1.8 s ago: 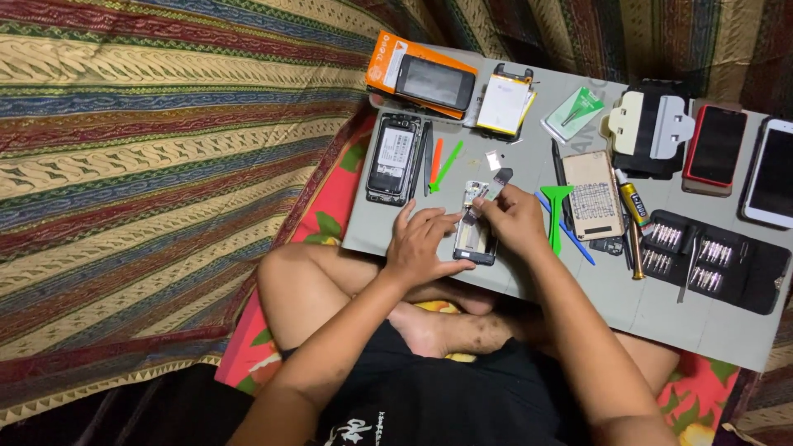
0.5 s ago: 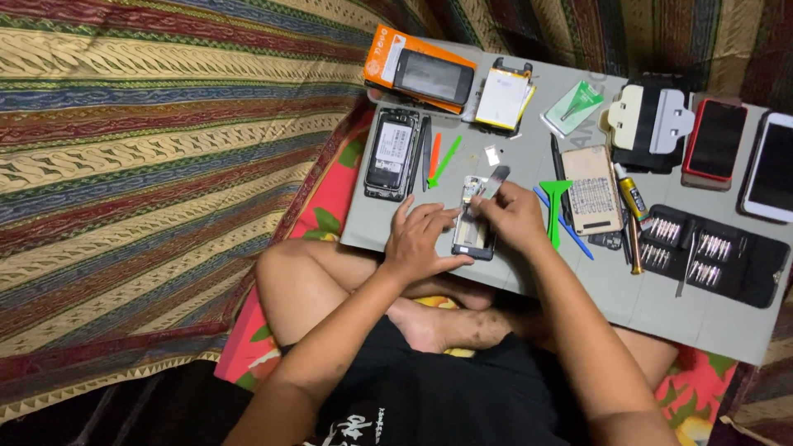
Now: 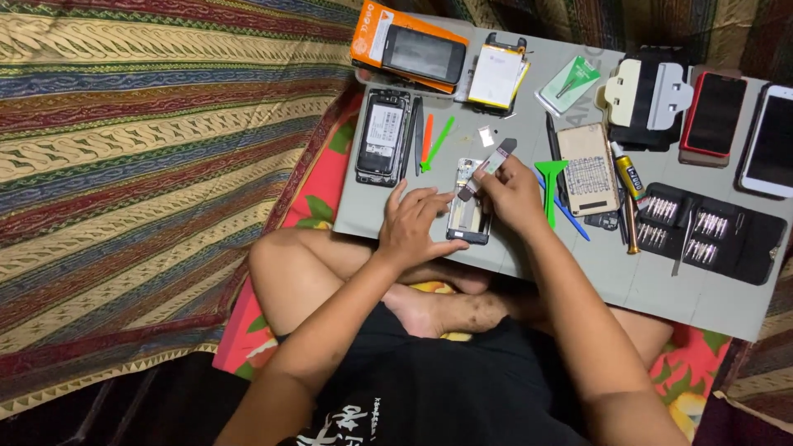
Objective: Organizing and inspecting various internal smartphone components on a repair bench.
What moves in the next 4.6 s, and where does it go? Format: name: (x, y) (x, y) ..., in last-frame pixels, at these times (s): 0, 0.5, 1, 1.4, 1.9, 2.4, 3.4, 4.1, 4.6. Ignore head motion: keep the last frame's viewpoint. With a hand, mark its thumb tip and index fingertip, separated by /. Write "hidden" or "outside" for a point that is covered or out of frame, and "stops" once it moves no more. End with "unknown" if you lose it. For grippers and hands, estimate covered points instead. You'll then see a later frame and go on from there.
flat metal pry tool: (487, 168) (483, 171) (480, 173) (481, 171) (479, 172) (476, 172) (470, 175) (474, 171) (479, 167)

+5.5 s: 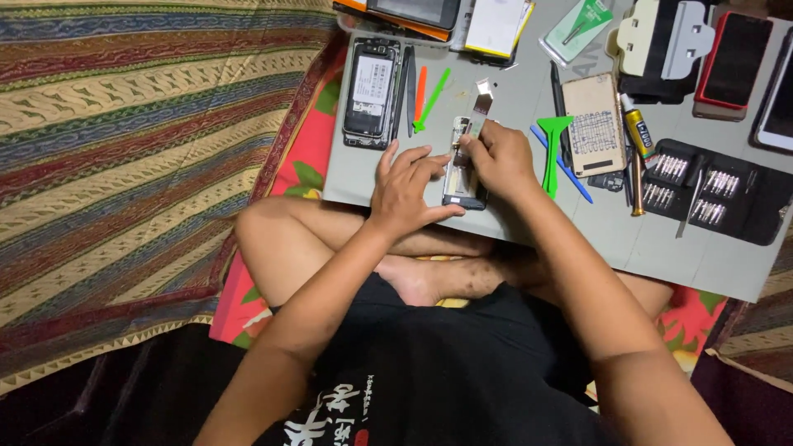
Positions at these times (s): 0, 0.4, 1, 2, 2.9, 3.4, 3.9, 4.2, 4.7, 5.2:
flat metal pry tool: (473, 126) (468, 128) (465, 128) (497, 118) (521, 118) (560, 135) (575, 145) (568, 135) (532, 136) (532, 144)
left hand: (465, 208)/(441, 175) (466, 207)/(441, 175) (465, 207)/(439, 174) (466, 206)/(440, 169) (479, 149)/(471, 137) (479, 90)/(468, 98) (456, 94)/(449, 71) (457, 187)/(441, 139) (437, 173)/(439, 162) (446, 184)/(436, 162)
right hand: (468, 139)/(478, 150) (464, 141)/(480, 151) (462, 146)/(477, 154) (489, 121)/(485, 139) (509, 116)/(505, 142) (548, 130)/(533, 136) (560, 142)/(554, 135) (548, 131)/(555, 119) (510, 152)/(536, 114) (498, 176)/(541, 121)

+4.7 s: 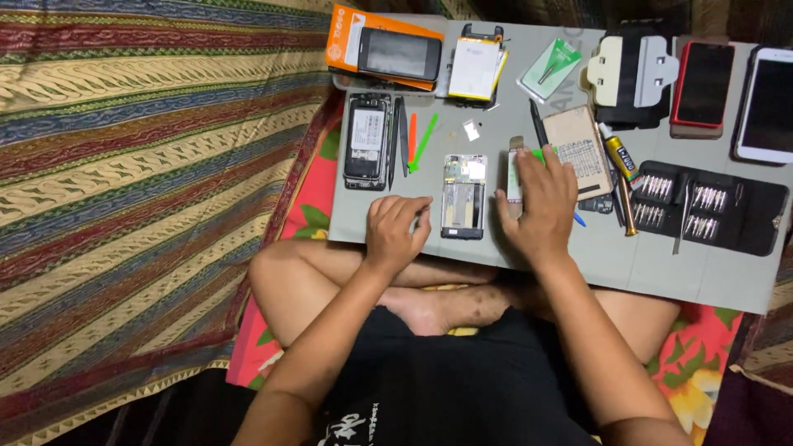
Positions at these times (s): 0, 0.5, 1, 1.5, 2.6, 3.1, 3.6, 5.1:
flat metal pry tool: (515, 173) (517, 179) (525, 180) (508, 147) (491, 152) (472, 162) (463, 167) (493, 182)
opened phone frame with circuit board: (463, 196) (463, 196) (463, 196) (464, 196) (445, 216) (448, 231) (438, 236) (443, 224)
left hand: (429, 210)/(431, 200) (437, 221)/(427, 201) (438, 225)/(428, 206) (492, 238)/(444, 177) (430, 250)/(419, 214) (432, 264)/(419, 238) (424, 266)/(408, 244) (450, 269)/(423, 227)
right hand: (497, 188)/(517, 153) (488, 210)/(523, 159) (524, 196)/(527, 173) (517, 153)/(512, 145) (507, 144)/(503, 142) (491, 152)/(489, 159) (476, 166)/(470, 163) (498, 208)/(492, 186)

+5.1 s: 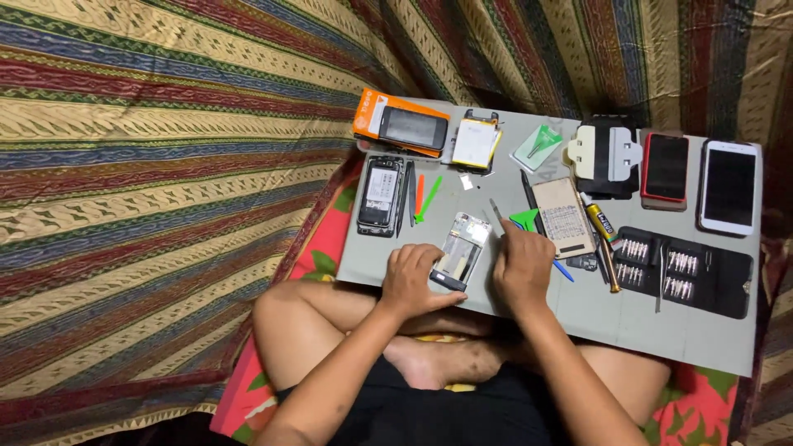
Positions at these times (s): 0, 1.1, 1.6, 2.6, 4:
flat metal pry tool: (501, 218) (493, 226) (491, 224) (486, 211) hidden
left hand: (466, 295)/(441, 256) (468, 297)/(449, 257) (472, 296)/(450, 256) (472, 288)/(448, 242) (468, 192)/(470, 166)
right hand: (506, 241)/(501, 221) (494, 243)/(493, 232) (488, 245)/(488, 233) (485, 237)/(484, 225) (475, 171)/(464, 147)

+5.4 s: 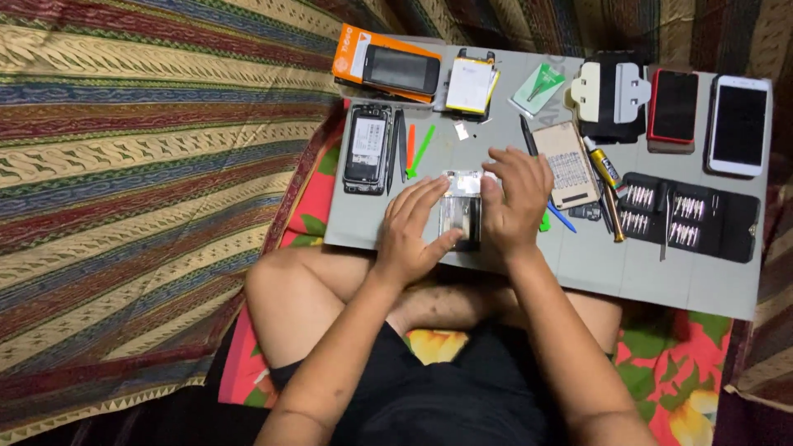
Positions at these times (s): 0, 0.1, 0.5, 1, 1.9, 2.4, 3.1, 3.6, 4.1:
wide green plastic scraper: (544, 221) (544, 221) (544, 221) (544, 221) (544, 221) (544, 221) (538, 180) (547, 174) (528, 172)
left hand: (466, 234)/(449, 181) (465, 242)/(446, 189) (466, 262)/(443, 203) (471, 261)/(452, 204) (467, 257)/(446, 205) (467, 257)/(446, 207) (468, 259)/(446, 208) (467, 256)/(446, 212) (464, 252)/(437, 213)
right hand: (479, 179)/(481, 168) (483, 183)/(492, 177) (495, 192)/(502, 190) (494, 192)/(505, 189) (496, 191)/(502, 186) (498, 192)/(503, 189) (520, 187)/(534, 177) (529, 184)/(540, 185) (519, 191)/(527, 182)

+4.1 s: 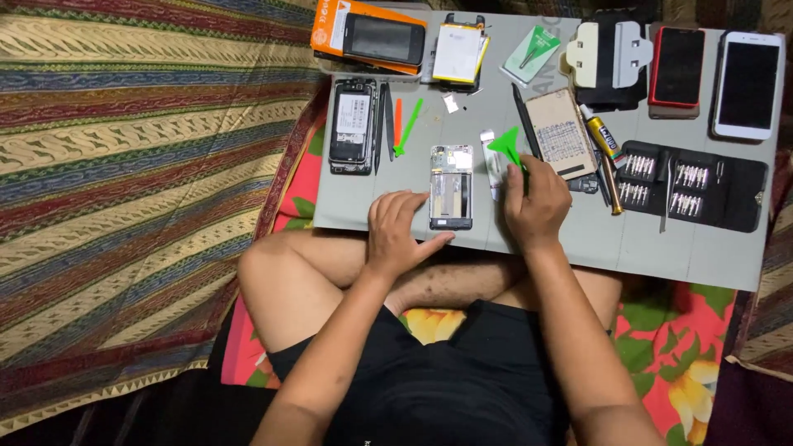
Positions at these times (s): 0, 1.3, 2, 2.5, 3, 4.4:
wide green plastic scraper: (512, 154) (456, 199) (526, 153) (510, 166) (522, 183) (527, 171)
right hand: (511, 168)/(520, 158) (473, 209)/(464, 204) (515, 170)/(512, 162) (494, 165)/(504, 168) (492, 177)/(508, 176) (506, 167)/(517, 169)

